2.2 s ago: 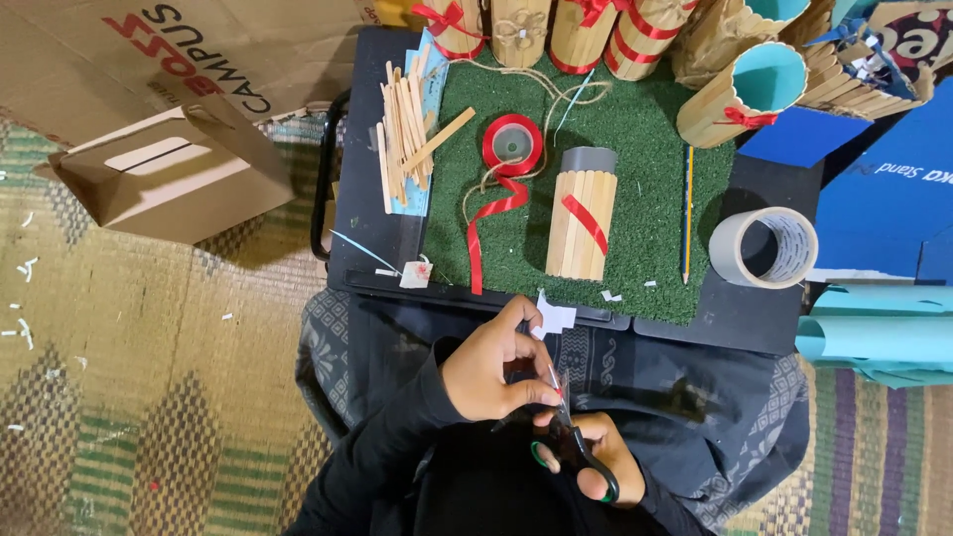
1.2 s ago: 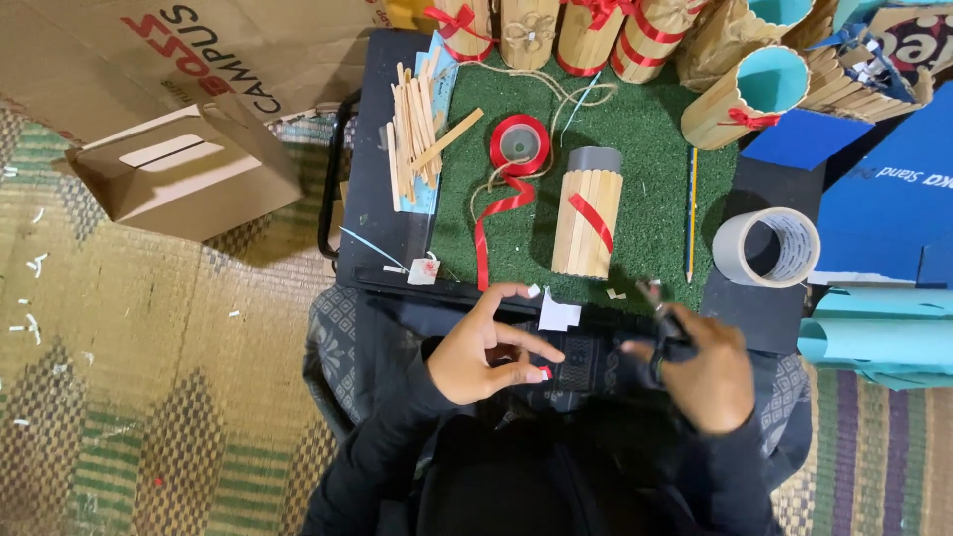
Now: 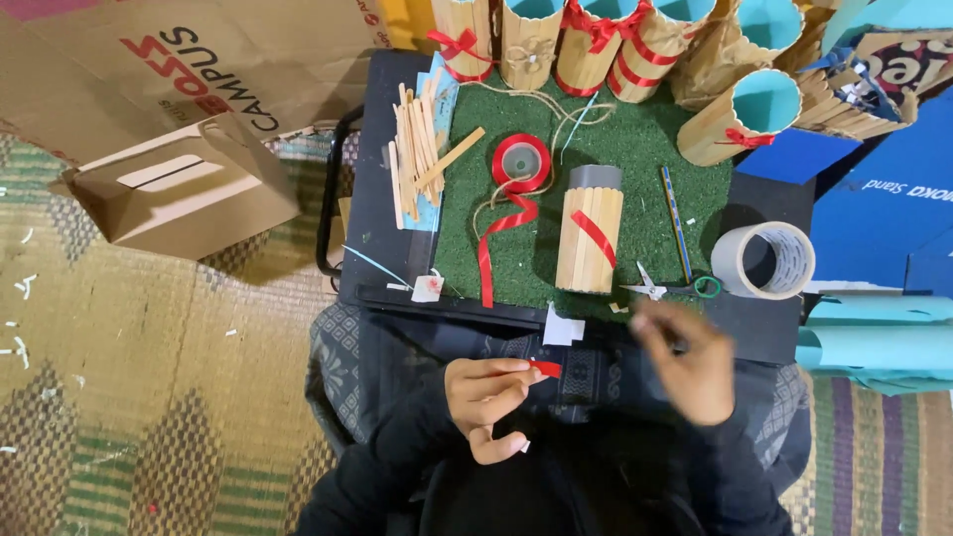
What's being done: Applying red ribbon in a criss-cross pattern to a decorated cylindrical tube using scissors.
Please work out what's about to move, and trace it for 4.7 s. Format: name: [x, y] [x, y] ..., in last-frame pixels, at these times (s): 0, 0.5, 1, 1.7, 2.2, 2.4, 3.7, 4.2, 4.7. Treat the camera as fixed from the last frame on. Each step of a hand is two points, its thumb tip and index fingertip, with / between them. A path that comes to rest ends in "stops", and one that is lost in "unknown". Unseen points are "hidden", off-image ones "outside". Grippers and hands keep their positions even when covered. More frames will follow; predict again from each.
short red ribbon strip: [543, 368] [546, 333] [515, 296] [515, 296] [498, 280] [518, 299] [551, 349] [553, 356] [560, 353]
left hand: [529, 425]/[518, 438] [511, 334]/[485, 337] [466, 316]/[474, 310] [522, 339]/[524, 333] [489, 285]/[487, 280] [514, 310]/[512, 301] [543, 363]/[539, 358] [546, 369]/[544, 363] [560, 371]/[533, 352]
right hand: [639, 327]/[641, 306] [570, 351]/[572, 350] [522, 337]/[526, 328] [537, 351]/[539, 342] [552, 349]/[554, 339] [553, 342]/[555, 334] [561, 364]/[553, 360] [558, 368]/[554, 362] [558, 365]/[562, 355]

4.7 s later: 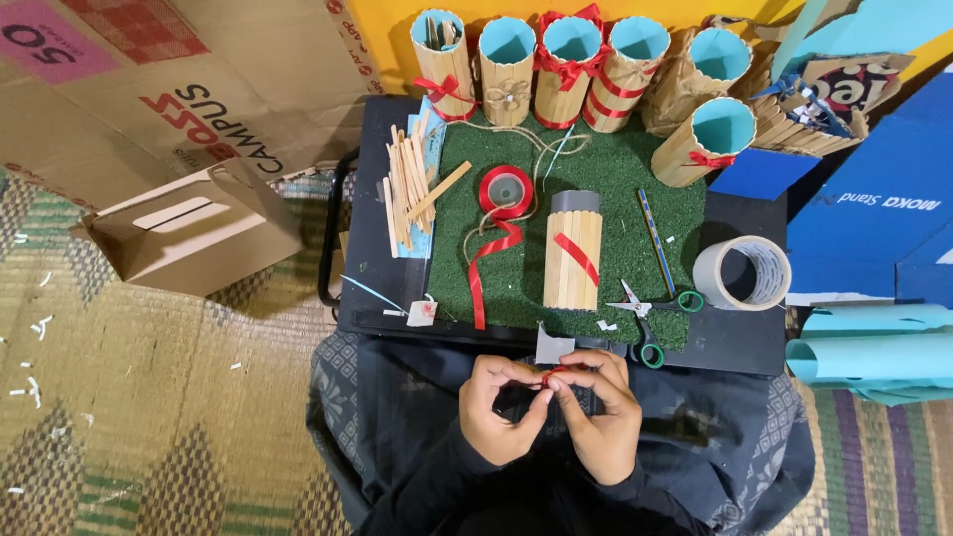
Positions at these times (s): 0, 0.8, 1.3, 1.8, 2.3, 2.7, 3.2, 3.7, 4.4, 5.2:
short red ribbon strip: [549, 377] [544, 389] [552, 391] [565, 377] [562, 367] [569, 279] [551, 301] [551, 301] [549, 309] [551, 311]
left hand: [549, 394]/[521, 376] [538, 394]/[503, 375] [539, 396]/[527, 388] [531, 371]/[496, 347] [555, 365]/[508, 326] [563, 285]/[521, 243] [542, 306]/[512, 267] [546, 319]/[515, 287] [541, 313]/[506, 281] [540, 315]/[504, 286]
right hand: [549, 390]/[552, 380] [551, 400]/[551, 394] [558, 407]/[564, 395] [567, 439]/[566, 437] [578, 398]/[586, 397] [582, 300]/[590, 290] [560, 310]/[555, 309] [557, 323]/[562, 310] [559, 321]/[558, 309] [567, 317]/[564, 310]

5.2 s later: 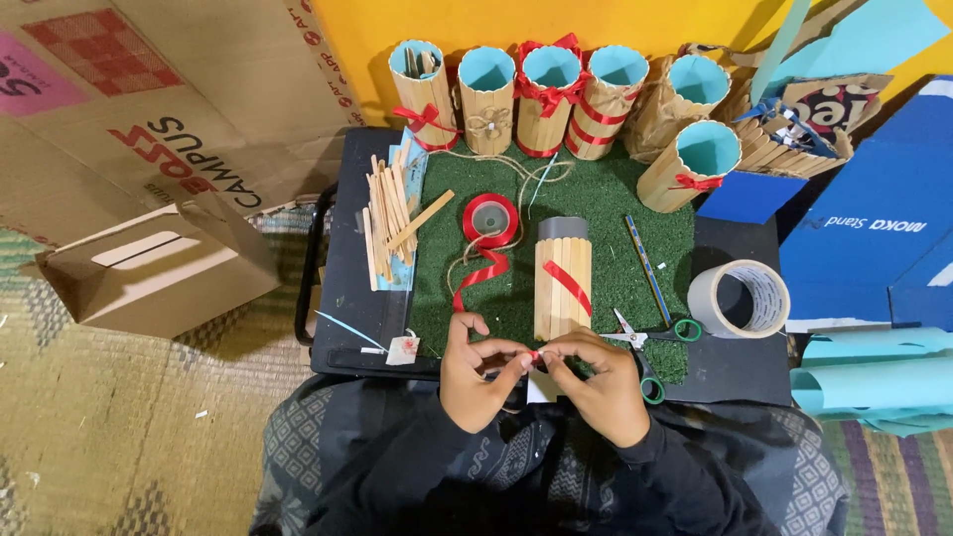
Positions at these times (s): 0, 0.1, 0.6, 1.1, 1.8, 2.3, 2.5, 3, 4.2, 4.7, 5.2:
left hand: [524, 362]/[486, 333] [524, 361]/[487, 332] [492, 353]/[468, 321] [494, 351]/[470, 320] [526, 364]/[530, 359] [528, 364]/[531, 359] [529, 364]/[533, 363] [530, 368]/[535, 366] [529, 368]/[532, 365] [523, 363]/[530, 359] [532, 372]/[534, 373]
right hand: [551, 363]/[547, 357] [554, 361]/[550, 353] [561, 363]/[551, 350] [551, 370]/[547, 335] [547, 372]/[557, 347] [545, 363]/[552, 354] [546, 363]/[550, 355] [541, 369]/[546, 353] [540, 373]/[543, 356] [542, 369]/[543, 355] [541, 376]/[545, 363]

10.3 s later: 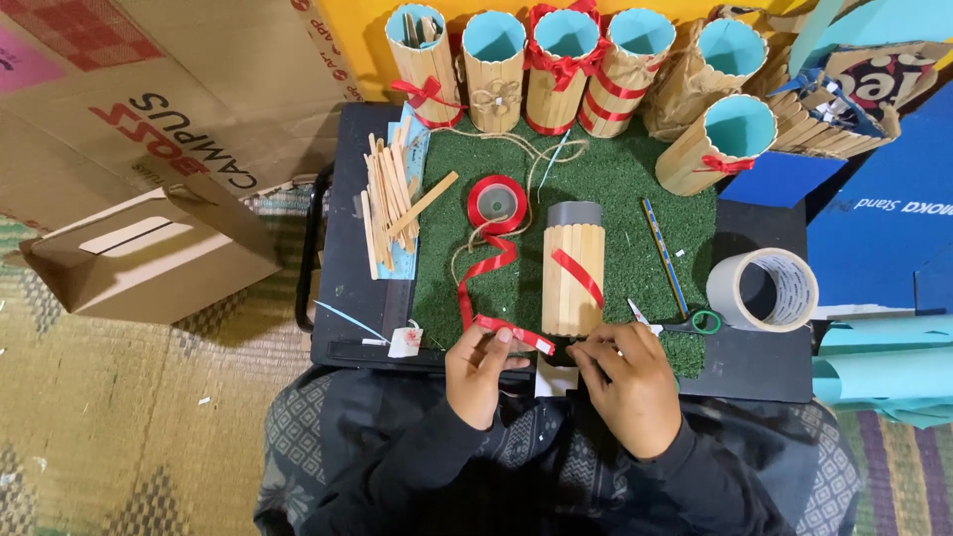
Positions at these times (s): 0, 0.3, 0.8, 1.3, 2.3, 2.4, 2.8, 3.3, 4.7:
short red ribbon strip: [515, 333] [513, 330] [523, 343] [523, 351] [519, 340] [515, 347] [536, 387] [556, 354] [580, 271]
left hand: [507, 336]/[513, 331] [527, 352]/[515, 333] [541, 369]/[528, 345] [543, 373]/[529, 358] [524, 354]/[516, 340] [525, 353]/[519, 340] [548, 382]/[551, 376] [532, 348]/[541, 321] [552, 282]/[546, 279]
right hand: [577, 353]/[581, 350] [581, 355]/[579, 343] [559, 364]/[565, 354] [555, 366]/[558, 353] [585, 357]/[595, 353] [596, 354]/[596, 348] [590, 367]/[571, 372] [596, 351]/[591, 354] [612, 252]/[611, 259]

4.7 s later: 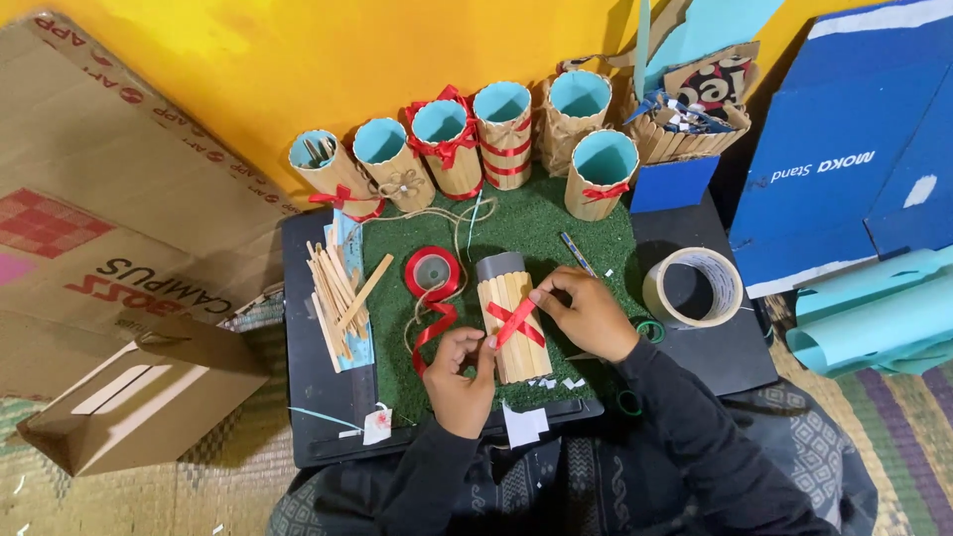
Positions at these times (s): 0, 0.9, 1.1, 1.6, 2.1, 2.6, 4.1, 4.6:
left hand: [490, 339]/[483, 338] [492, 334]/[489, 336] [496, 335]/[491, 336] [482, 340]/[487, 343] [526, 390]/[496, 342] [486, 370]/[476, 346] [476, 363]/[476, 356] [492, 364]/[488, 366]
right hand: [537, 298]/[540, 303] [535, 298]/[543, 301] [535, 298]/[544, 301] [541, 296]/[543, 301] [529, 338]/[528, 303] [557, 325]/[549, 289] [619, 424]/[626, 371] [620, 423]/[623, 374]

